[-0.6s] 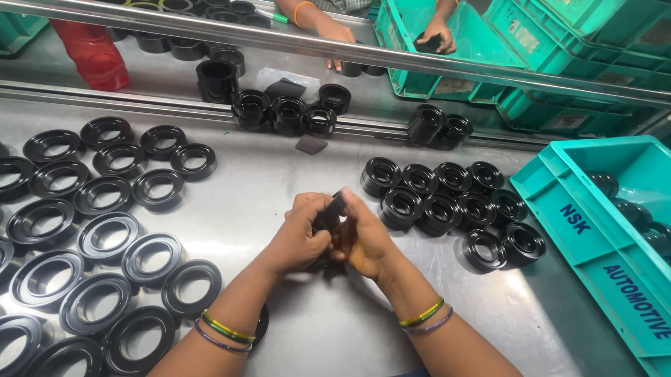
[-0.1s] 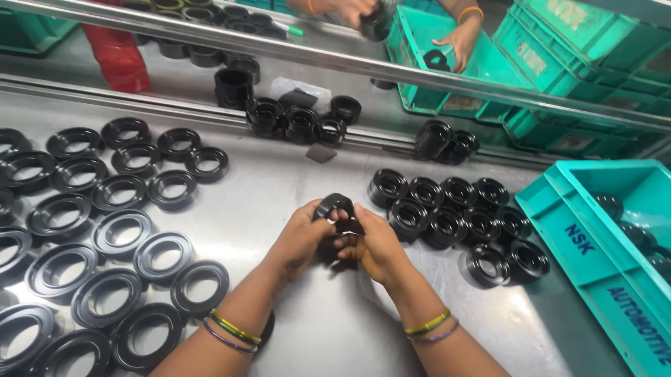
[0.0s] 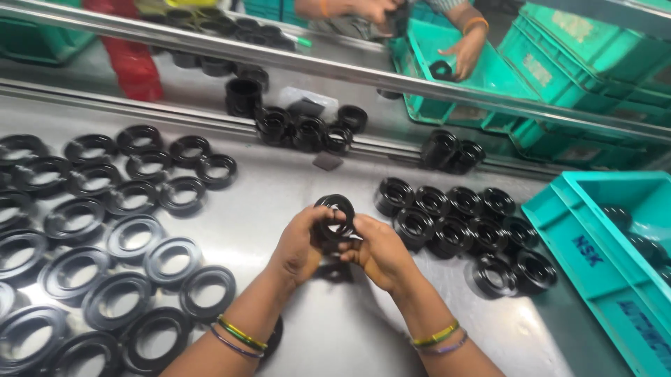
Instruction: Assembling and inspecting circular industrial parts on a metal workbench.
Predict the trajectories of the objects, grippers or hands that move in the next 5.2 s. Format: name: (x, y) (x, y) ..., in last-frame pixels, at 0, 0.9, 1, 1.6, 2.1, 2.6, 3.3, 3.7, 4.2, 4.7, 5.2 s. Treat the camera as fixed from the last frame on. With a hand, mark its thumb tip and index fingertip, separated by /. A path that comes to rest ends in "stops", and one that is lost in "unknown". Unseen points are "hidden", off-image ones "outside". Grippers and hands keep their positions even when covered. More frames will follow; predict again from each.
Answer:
black metal ring: (334, 216) (345, 229) (353, 230) (320, 221) (429, 262) (459, 267) stops
black metal ring: (181, 196) (181, 196) (181, 196) (181, 196) (184, 190) (262, 202) (342, 209) (344, 206) (352, 204) (344, 206) (333, 210)
left hand: (326, 218)/(334, 217) (321, 209)/(333, 222) (334, 215)/(347, 233) (289, 186)/(337, 199) (247, 191)/(199, 175) (284, 212)/(272, 209) (334, 228)/(340, 206) (331, 226)/(342, 201) (332, 227)/(345, 202) (336, 223)/(340, 210) (306, 190)/(323, 201)
right hand: (360, 216)/(344, 220) (363, 211)/(355, 226) (353, 213)/(348, 232) (317, 247)/(315, 214) (424, 285)/(425, 269) (347, 213)/(352, 197) (358, 191)/(332, 205) (358, 190)/(332, 197) (365, 188)/(341, 200) (338, 206)/(339, 186) (337, 188)/(326, 206)

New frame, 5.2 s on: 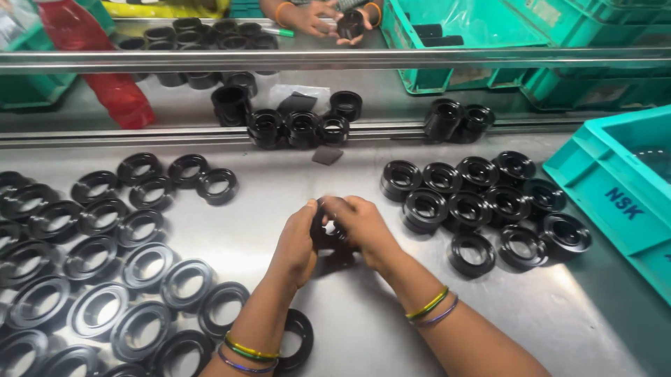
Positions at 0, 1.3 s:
black metal ring: (330, 222) (295, 219)
left hand: (304, 203)/(324, 212) (296, 199)/(309, 211)
right hand: (336, 196)/(328, 216) (328, 224)/(327, 217)

